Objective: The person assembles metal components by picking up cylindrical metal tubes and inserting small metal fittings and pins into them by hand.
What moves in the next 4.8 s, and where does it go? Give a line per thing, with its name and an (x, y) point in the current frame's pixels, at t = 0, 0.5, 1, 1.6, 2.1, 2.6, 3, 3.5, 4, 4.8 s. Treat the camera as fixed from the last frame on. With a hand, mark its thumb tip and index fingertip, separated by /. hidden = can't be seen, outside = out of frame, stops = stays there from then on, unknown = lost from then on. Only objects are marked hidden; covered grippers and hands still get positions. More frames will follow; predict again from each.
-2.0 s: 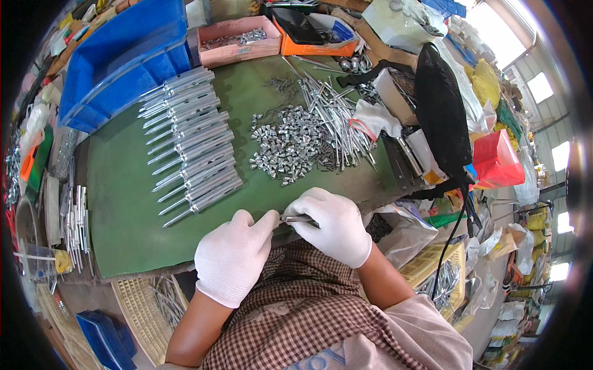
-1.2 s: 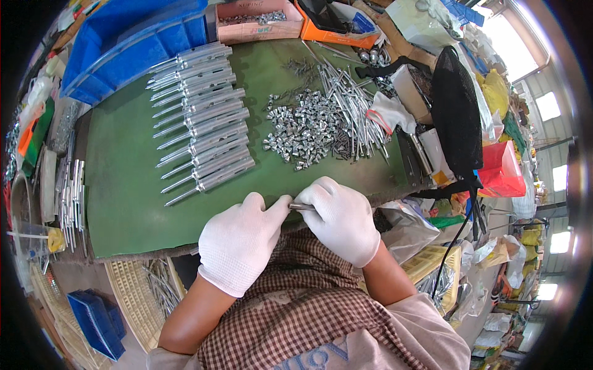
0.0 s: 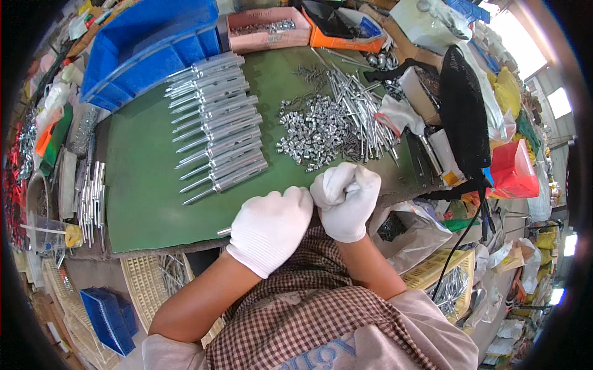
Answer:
silver metal tube with narrow shaft: (234, 179) (234, 179) (233, 190) (285, 214) (297, 204) (299, 203) (303, 209) (305, 207) (304, 211) hidden
small dark metal hand tool: hidden (336, 190) (335, 193) (326, 197) (346, 161) (326, 166) (328, 202) (335, 171) (320, 213) (321, 205)
left hand: (293, 212)/(295, 203) (203, 247)/(197, 226) (231, 201)/(226, 187) (274, 223)/(278, 201) (278, 220)/(286, 206) (283, 218)/(290, 204) (283, 224)/(289, 210) (286, 223)/(293, 209) (286, 223)/(293, 211) (279, 224)/(296, 201)
right hand: (365, 163)/(341, 201) (346, 158)/(315, 152) (318, 200)/(302, 192) (307, 202)/(309, 200) (336, 161)/(337, 153) (315, 166)/(315, 163) (314, 201)/(316, 192) (327, 173)/(331, 169) (312, 213)/(312, 204) (306, 212)/(313, 197)

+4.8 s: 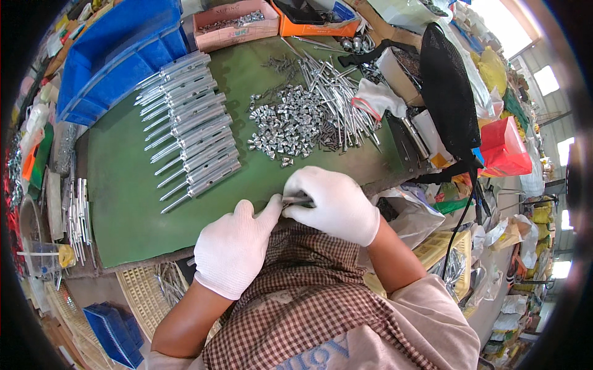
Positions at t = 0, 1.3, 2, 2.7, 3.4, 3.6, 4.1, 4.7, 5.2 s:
silver metal tube with narrow shaft: hidden hidden (211, 261) (220, 270) (145, 181) (121, 136) stops
small dark metal hand tool: (300, 201) (316, 180) (287, 226) hidden hidden hidden (294, 233) (323, 147) (320, 149)
thin metal rod with cylindrical end: hidden (216, 243) hidden hidden hidden (260, 236) (279, 256) (295, 154) (300, 154)
left hand: (259, 225)/(274, 199) (176, 288)/(166, 277) (216, 264)/(207, 255) (221, 274)/(212, 260) (143, 200)/(134, 180) (171, 249)/(172, 232) (268, 270)/(267, 247) (283, 166)/(277, 159) (284, 168)/(280, 162)
right hand: (285, 210)/(291, 193) (331, 155)/(306, 182) (270, 235)/(253, 229) (264, 238)/(266, 233) (260, 231)/(265, 230) (260, 234)/(260, 237) (292, 254)/(282, 258) (309, 155)/(293, 144) (300, 159)/(293, 149)

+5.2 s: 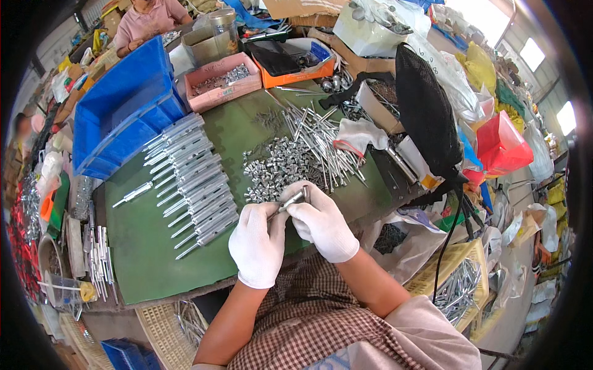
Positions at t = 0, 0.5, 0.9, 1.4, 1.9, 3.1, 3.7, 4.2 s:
silver metal tube with narrow shaft: (136, 192) (136, 192) (136, 192) (136, 192) (136, 192) (136, 192) (143, 191) (251, 274)
small dark metal hand tool: (307, 194) (307, 191) (309, 186) (313, 185) (315, 184) hidden (331, 186) (357, 202)
thin metal rod with cylindrical end: (290, 201) (281, 194) (283, 194) (285, 200) (285, 201) (294, 196) (313, 194) (330, 199)
left hand: (278, 214)/(273, 210) (275, 207)/(268, 208) (276, 206)/(269, 207) (281, 209)/(275, 202) (282, 211)/(273, 201) (281, 216)/(269, 204) (144, 203)/(139, 193) (248, 285)/(247, 268)
right hand: (290, 205)/(284, 197) (291, 203)/(283, 184) (295, 198)/(285, 182) (299, 189)/(292, 188) (302, 189)/(295, 188) (287, 204)/(286, 194) (312, 198)/(310, 174) (321, 215)/(327, 162)

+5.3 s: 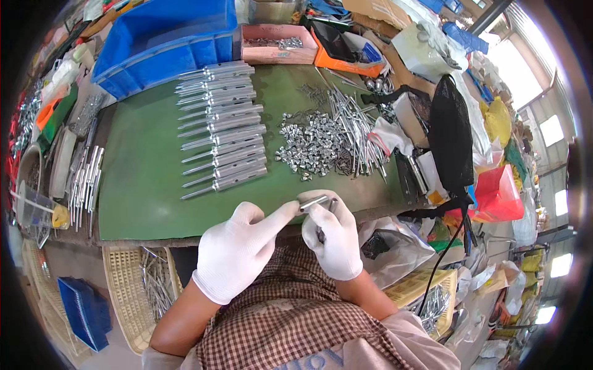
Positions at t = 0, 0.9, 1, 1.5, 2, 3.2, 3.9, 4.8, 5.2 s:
silver metal tube with narrow shaft: hidden (285, 213) (284, 215) (281, 219) (279, 209) (290, 215) (270, 211) stops
small dark metal hand tool: (329, 211) (331, 201) (333, 203) (326, 204) (312, 173) (326, 209) hidden hidden hidden
thin metal rod with cylindrical end: (312, 203) (305, 205) (300, 208) (296, 211) (291, 203) (301, 210) hidden hidden hidden
left hand: (269, 237)/(285, 210) (273, 226)/(284, 202) (273, 227)/(282, 205) (272, 228)/(280, 208) (267, 220)/(271, 210) (282, 225)/(288, 211) (274, 217)/(277, 201) (275, 219)/(270, 207) (267, 225)/(274, 208)
right hand: (314, 202)/(302, 197) (317, 196)/(305, 195) (311, 201)/(301, 200) (304, 204)/(301, 200) (311, 176)/(316, 173) (309, 208)/(310, 200) (297, 191)/(300, 186) (284, 213)/(285, 203) (306, 207)/(303, 194)

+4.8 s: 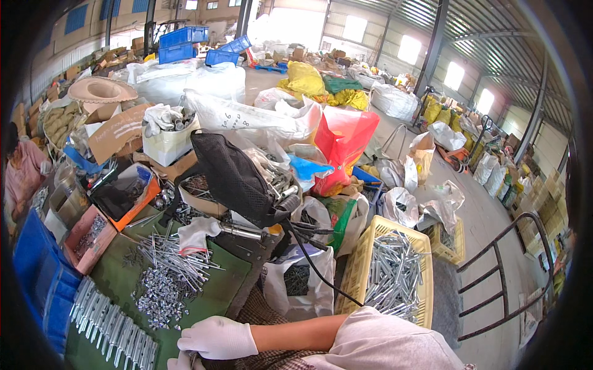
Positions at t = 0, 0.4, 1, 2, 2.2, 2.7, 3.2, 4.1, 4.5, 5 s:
silver metal tube with narrow shaft: (195, 357) (196, 358) (200, 350) (201, 346) (201, 349) hidden hidden outside hidden hidden
silver metal tube with narrow shaft: (150, 364) (150, 364) (150, 364) (150, 364) (150, 364) (150, 364) (150, 364) (150, 364) (150, 364) (160, 353)
small dark metal hand tool: hidden hidden (192, 298) (214, 315) (209, 339) (211, 341) (208, 333) (203, 317) (197, 323) (220, 315)
left hand: (198, 360)/(189, 355) (200, 366)/(190, 354) (202, 360)/(196, 352) (205, 361)/(197, 352) (205, 360)/(197, 351) (205, 360)/(197, 351) (207, 361)/(196, 346) (204, 354)/(197, 355) outside (167, 359)/(156, 355)
right hand: (198, 351)/(191, 346) (201, 338)/(190, 333) (190, 303)/(192, 300) (207, 322)/(202, 319) (206, 341)/(199, 339) (208, 344)/(200, 343) (200, 341)/(190, 332) (196, 298)/(208, 327) (185, 300)/(175, 308) (214, 326)/(203, 332)

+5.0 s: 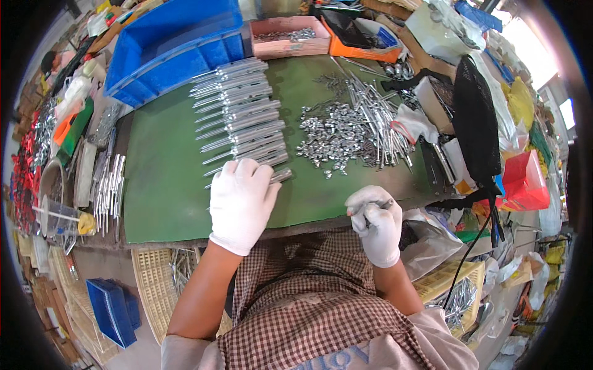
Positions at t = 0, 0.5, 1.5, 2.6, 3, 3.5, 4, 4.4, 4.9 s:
silver metal tube with narrow shaft: (276, 178) (310, 212) (315, 206) (318, 202) (318, 202) (316, 204) (318, 202) (317, 204) (314, 207)
small dark metal hand tool: (385, 204) (348, 201) (358, 189) (339, 203) (354, 181) (335, 179) (355, 185) (331, 179) (297, 176)
left hand: (269, 187)/(266, 175) (300, 225)/(300, 201) (292, 218)/(304, 206) (304, 216)/(307, 203) stops
right hand: (367, 206)/(351, 201) (331, 199)/(318, 199) (341, 192)/(340, 186) (326, 205)/(330, 197) (338, 181)/(343, 177) (328, 183)/(332, 178) (350, 188)/(352, 183) (331, 185)/(333, 180) (299, 180)/(295, 176)

